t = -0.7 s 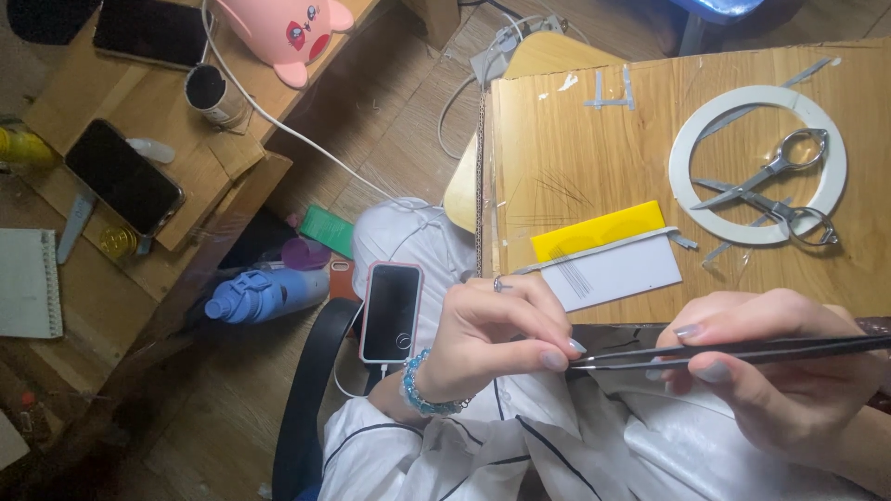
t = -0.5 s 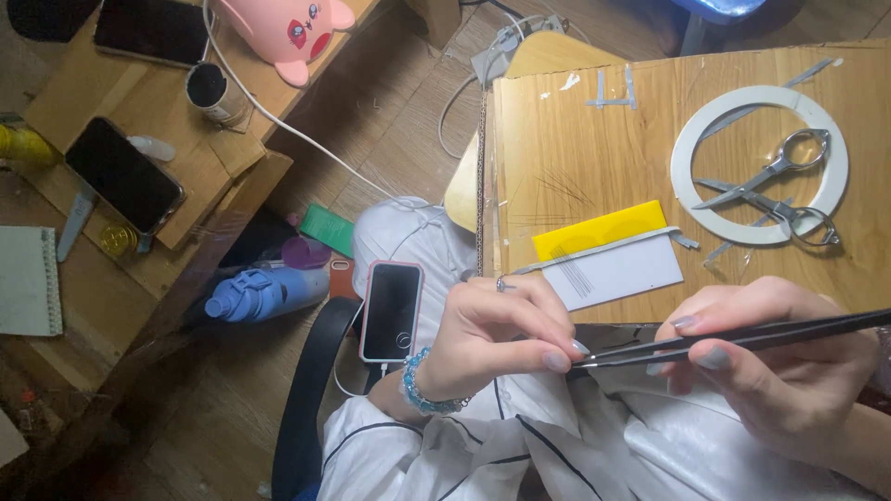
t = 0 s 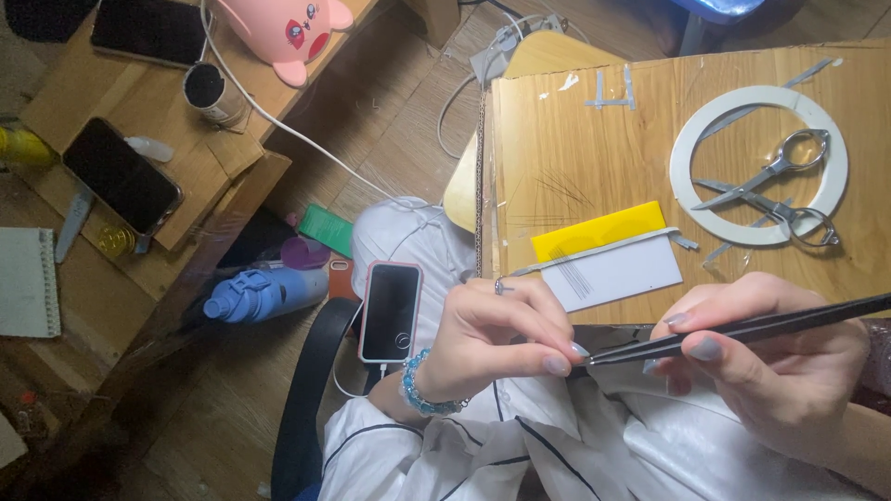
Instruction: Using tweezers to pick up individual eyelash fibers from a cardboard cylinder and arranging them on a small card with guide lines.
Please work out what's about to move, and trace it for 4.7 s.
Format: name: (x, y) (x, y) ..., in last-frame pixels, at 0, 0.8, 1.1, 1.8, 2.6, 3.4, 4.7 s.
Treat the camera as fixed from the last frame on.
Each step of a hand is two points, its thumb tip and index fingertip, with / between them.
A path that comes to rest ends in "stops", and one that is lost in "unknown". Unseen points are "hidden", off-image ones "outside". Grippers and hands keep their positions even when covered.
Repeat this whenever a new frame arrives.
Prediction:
black tweezers: (749, 330) (751, 310) (834, 147) (770, 63) (783, 72) (763, 269) (737, 271)
left hand: (572, 366)/(572, 354) (504, 333)/(519, 312) (454, 307)/(472, 296) (437, 288)/(456, 283) (443, 289)/(461, 284) (582, 340)/(533, 273) (572, 314)/(531, 274)
right hand: (695, 346)/(687, 331) (730, 315)/(717, 304) (809, 121)/(795, 130) (713, 59)/(721, 85) (726, 73)/(747, 96) (711, 279)/(702, 292) (677, 267)/(669, 286)

